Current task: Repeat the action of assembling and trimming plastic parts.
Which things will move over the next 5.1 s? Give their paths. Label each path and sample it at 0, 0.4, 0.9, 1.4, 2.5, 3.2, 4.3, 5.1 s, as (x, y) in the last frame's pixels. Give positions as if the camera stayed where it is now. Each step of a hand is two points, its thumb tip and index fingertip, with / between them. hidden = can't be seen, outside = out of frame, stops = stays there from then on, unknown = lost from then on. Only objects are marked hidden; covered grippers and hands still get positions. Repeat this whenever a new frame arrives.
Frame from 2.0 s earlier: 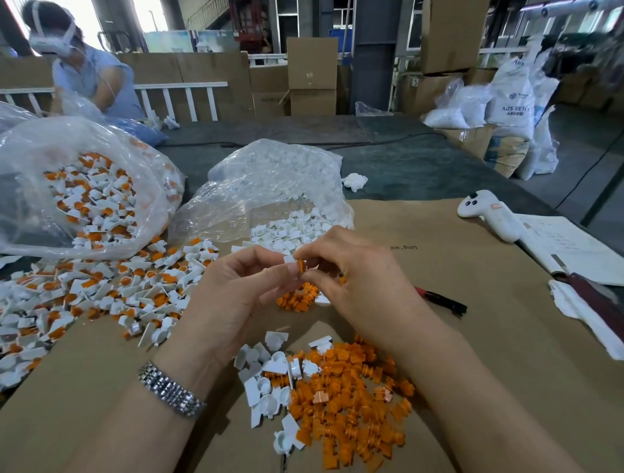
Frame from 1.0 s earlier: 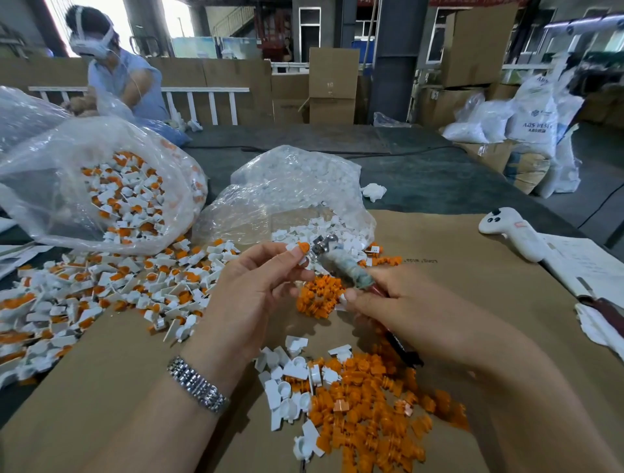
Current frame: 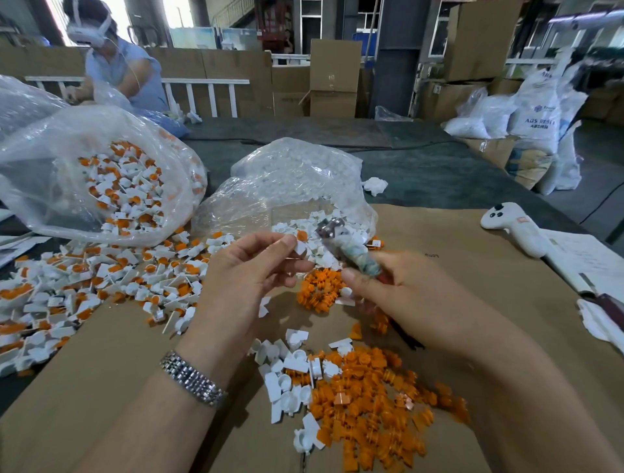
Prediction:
red-handled cutting pliers: (369, 267) (403, 279) (431, 283) (440, 285) (440, 285) (440, 285) (440, 285) (403, 286)
white and orange assembled part: (299, 237) (296, 251) hidden hidden hidden hidden hidden hidden
white plastic housing: hidden hidden hidden (301, 287) (327, 263) (320, 253) (317, 259) (307, 255)
orange plastic insert: hidden hidden hidden hidden (352, 246) (330, 247) (326, 258) (311, 251)
left hand: (294, 237)/(296, 240) (287, 247)/(286, 248) (260, 251)/(264, 248) (321, 286)/(325, 277) (324, 270)/(328, 256) (315, 262)/(324, 241) (316, 256)/(320, 254) (307, 251)/(306, 246)
right hand: (340, 268)/(358, 295) (373, 280)/(402, 273) (359, 274)/(361, 267) (362, 286)/(370, 286) (361, 248)/(355, 247) (333, 249)/(334, 254) (325, 264)/(325, 248) (385, 288)/(402, 288)

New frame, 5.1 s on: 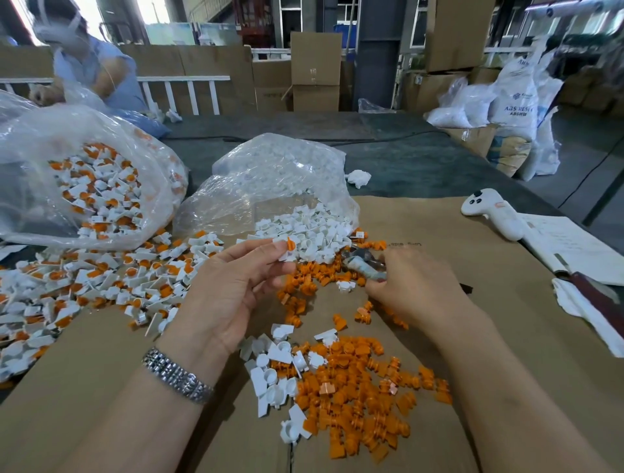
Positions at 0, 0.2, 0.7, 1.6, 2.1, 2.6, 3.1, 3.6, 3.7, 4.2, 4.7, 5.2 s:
red-handled cutting pliers: (384, 275) (381, 244) (335, 267) (376, 241) (393, 265) (460, 290) stops
white plastic housing: (287, 249) (280, 239) (280, 233) (283, 242) hidden hidden hidden hidden hidden hidden hidden hidden
orange plastic insert: (291, 245) (283, 236) (286, 233) (288, 238) hidden hidden hidden hidden hidden hidden hidden hidden
white plastic housing: hidden hidden hidden hidden hidden hidden (304, 270) (298, 253) (305, 253) (309, 253) (312, 258) (301, 249)
orange plastic insert: hidden hidden hidden hidden hidden hidden hidden (327, 258) (324, 250) (318, 255) (318, 255) (312, 245)
left hand: (286, 245)/(286, 240) (279, 236)/(276, 232) (281, 233)/(281, 231) (271, 233)/(279, 236) (244, 245)/(247, 239) (328, 285)/(325, 268) (307, 271)/(302, 270) (293, 254)/(297, 249) (297, 261)/(300, 252) (302, 271)/(309, 252) (317, 265)/(316, 247) (303, 259)/(302, 238)
right hand: (368, 278)/(385, 277) (361, 243)/(369, 265) (311, 261)/(320, 293) (346, 226)/(365, 260) (356, 263)/(376, 244) (324, 272)/(327, 269) (328, 309)/(322, 294) (326, 258)/(326, 259) (328, 249)/(328, 246) (323, 256)/(321, 255) (321, 249)/(325, 257) (315, 254)/(310, 235)

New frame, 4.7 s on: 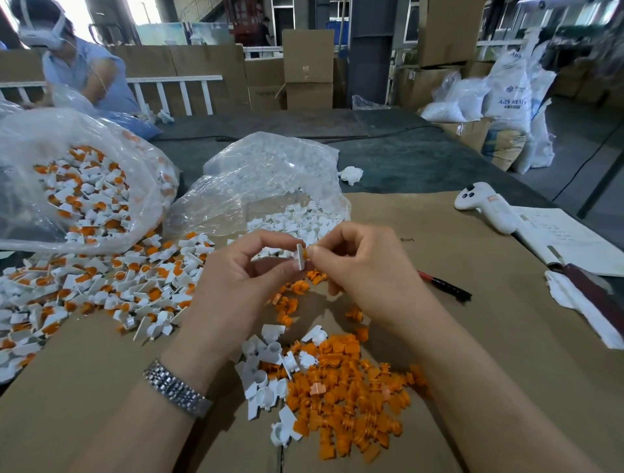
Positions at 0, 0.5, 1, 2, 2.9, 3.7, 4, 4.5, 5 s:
red-handled cutting pliers: (422, 275) (422, 275) (422, 275) (422, 275) (422, 275) (422, 275) (385, 272) (377, 242) (316, 268)
white plastic housing: (299, 257) (288, 248) (289, 247) (287, 257) (290, 252) (281, 254) (277, 253) (269, 248) (258, 233)
orange plastic insert: (306, 254) (300, 244) (297, 248) (297, 259) (301, 245) (287, 252) (283, 248) (273, 244) (267, 233)
left hand: (305, 264)/(304, 245) (289, 258)/(289, 237) (290, 257)/(290, 250) (293, 264)/(288, 258) (280, 245)/(286, 244) (283, 256)/(285, 250) (279, 254)/(280, 249) (272, 247)/(273, 246) (260, 237)/(261, 234)
right hand: (310, 247)/(313, 255) (302, 253)/(297, 234) (299, 255)/(296, 237) (291, 271)/(292, 255) (306, 249)/(302, 242) (309, 245)/(323, 231) (364, 286)/(398, 275) (367, 247)/(369, 242) (303, 274)/(314, 297)

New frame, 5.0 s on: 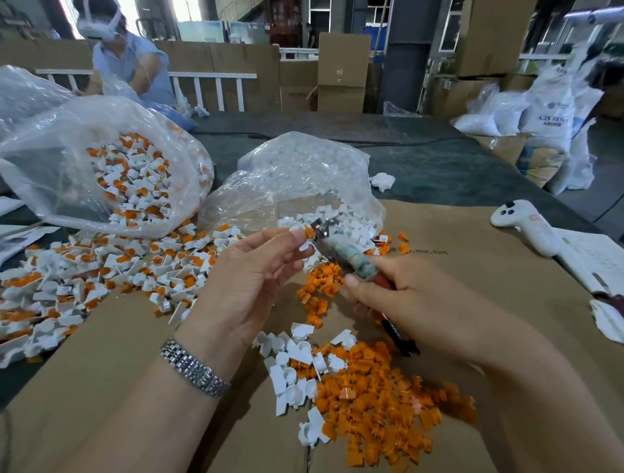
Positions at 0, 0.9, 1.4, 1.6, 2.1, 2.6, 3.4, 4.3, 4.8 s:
red-handled cutting pliers: (367, 271) (361, 275) (417, 272) (415, 274) (416, 277) (483, 301) stops
white plastic housing: hidden hidden hidden hidden (318, 284) (333, 286) (340, 293) (326, 283) (332, 263)
orange plastic insert: hidden hidden hidden hidden hidden hidden (345, 289) (336, 272) (341, 261)
left hand: (303, 235)/(303, 232) (294, 238)/(298, 237) (282, 257)/(291, 249) (307, 291)/(320, 285) (323, 281)/(331, 274) (335, 287)/(333, 287) (347, 283)/(347, 280) (326, 261)/(319, 294) (339, 281)/(341, 252)
right hand: (343, 276)/(351, 301) (329, 271)/(349, 307) (381, 272)/(411, 268) (376, 274)/(409, 268) (374, 267)/(400, 248) (335, 341)/(339, 321) (336, 292)/(342, 269) (342, 272)/(341, 269) (347, 260)/(347, 260)

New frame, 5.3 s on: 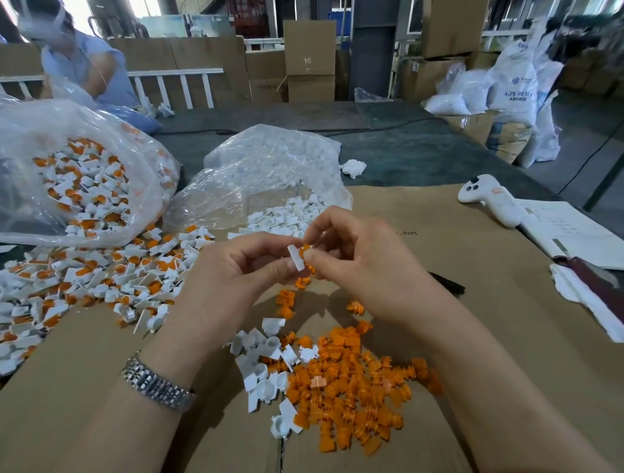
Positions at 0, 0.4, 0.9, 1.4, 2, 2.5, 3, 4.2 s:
red-handled cutting pliers: (434, 277) (434, 277) (434, 277) (376, 276) (321, 253) (309, 263) (313, 256) (437, 280)
white plastic housing: (295, 257) (286, 241) (287, 250) (272, 240) (258, 224) (257, 226) (229, 223) hidden
orange plastic insert: (305, 252) (298, 239) (294, 252) (277, 236) (265, 221) (264, 225) (234, 220) hidden
left hand: (297, 265)/(303, 243) (293, 248)/(294, 237) (288, 260)/(284, 253) (272, 238)/(272, 234) (262, 224)/(263, 223) (261, 229)/(259, 231) (223, 220)/(230, 223) (276, 333)/(278, 321)
right hand: (306, 253)/(304, 246) (298, 250)/(295, 229) (292, 263)/(289, 241) (363, 284)/(388, 279) (311, 263)/(313, 287) (289, 263)/(309, 290) (289, 254)/(322, 283) (288, 305)/(271, 294)

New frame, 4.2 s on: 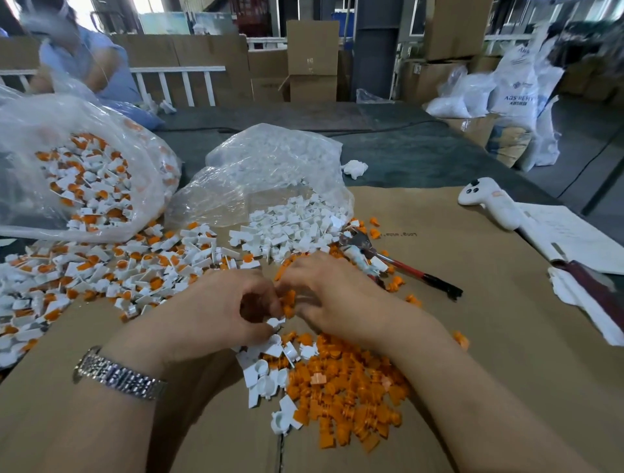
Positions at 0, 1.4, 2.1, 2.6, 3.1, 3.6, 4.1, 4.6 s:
red-handled cutting pliers: (398, 265) (398, 265) (398, 265) (398, 265) (398, 265) (398, 265) (375, 269) (384, 231)
white plastic housing: (274, 323) (299, 261) (294, 248) (287, 231) (285, 242) (286, 244) (278, 241) (267, 230)
orange plastic insert: hidden (307, 254) (301, 255) (297, 235) (291, 244) (293, 240) (282, 234) (271, 227)
left hand: (277, 331)/(279, 319) (306, 265)/(296, 251) (288, 268)/(296, 251) (299, 251)/(286, 226) (283, 239)/(288, 240) (286, 243)/(287, 240) (276, 234)/(277, 233) (267, 227)/(267, 228)
right hand: (289, 303)/(273, 291) (311, 255)/(309, 248) (308, 254)/(303, 251) (300, 243)/(301, 228) (290, 255)/(292, 234) (296, 248)/(297, 231) (353, 258)/(377, 245) (367, 235)/(373, 251)

